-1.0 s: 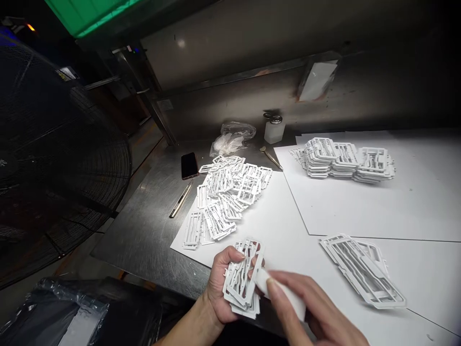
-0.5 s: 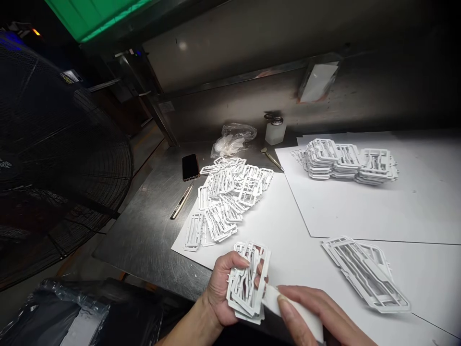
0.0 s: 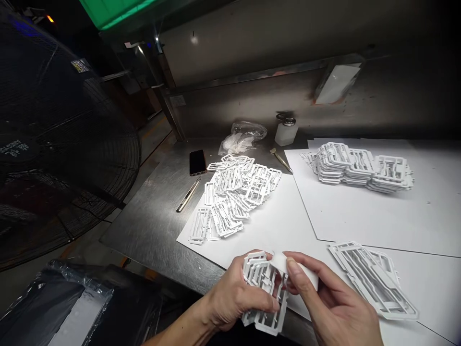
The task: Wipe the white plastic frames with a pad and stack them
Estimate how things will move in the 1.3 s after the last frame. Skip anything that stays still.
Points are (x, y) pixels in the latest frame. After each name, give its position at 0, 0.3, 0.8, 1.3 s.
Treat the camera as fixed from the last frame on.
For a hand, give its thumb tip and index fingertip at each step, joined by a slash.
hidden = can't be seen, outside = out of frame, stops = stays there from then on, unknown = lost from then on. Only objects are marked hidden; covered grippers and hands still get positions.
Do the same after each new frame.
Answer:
bunch of white plastic frames: (264, 291) (262, 292) (260, 303) (261, 304)
left hand: (282, 310)/(280, 269) (281, 316)/(288, 275) (275, 305)/(285, 290) (275, 302)/(289, 287)

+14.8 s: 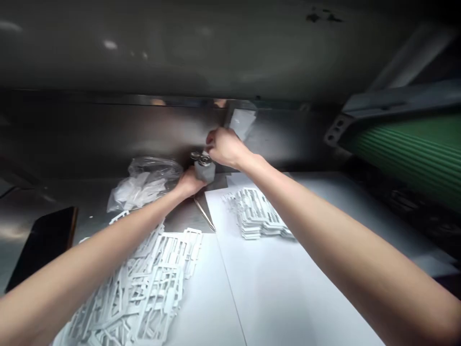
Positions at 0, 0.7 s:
left hand: (208, 184)/(202, 173) outside
right hand: (206, 149)/(209, 146) outside

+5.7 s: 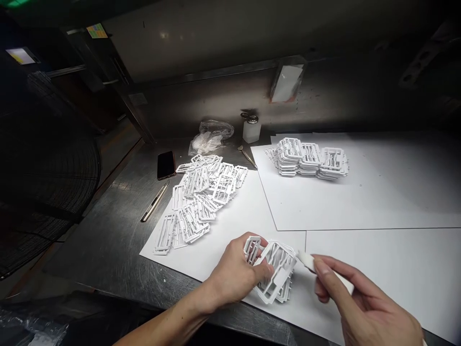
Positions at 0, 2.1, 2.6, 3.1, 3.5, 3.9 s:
white wiping pad: hidden hidden hidden (334, 290) (307, 251) (303, 251)
bunch of white plastic frames: (271, 267) (241, 264) (281, 268) (277, 267) stops
left hand: (274, 270)/(268, 252) (240, 240)/(256, 236) (301, 278)/(273, 243) (276, 256)/(272, 246) (273, 253)/(276, 241) (285, 255)/(272, 236)

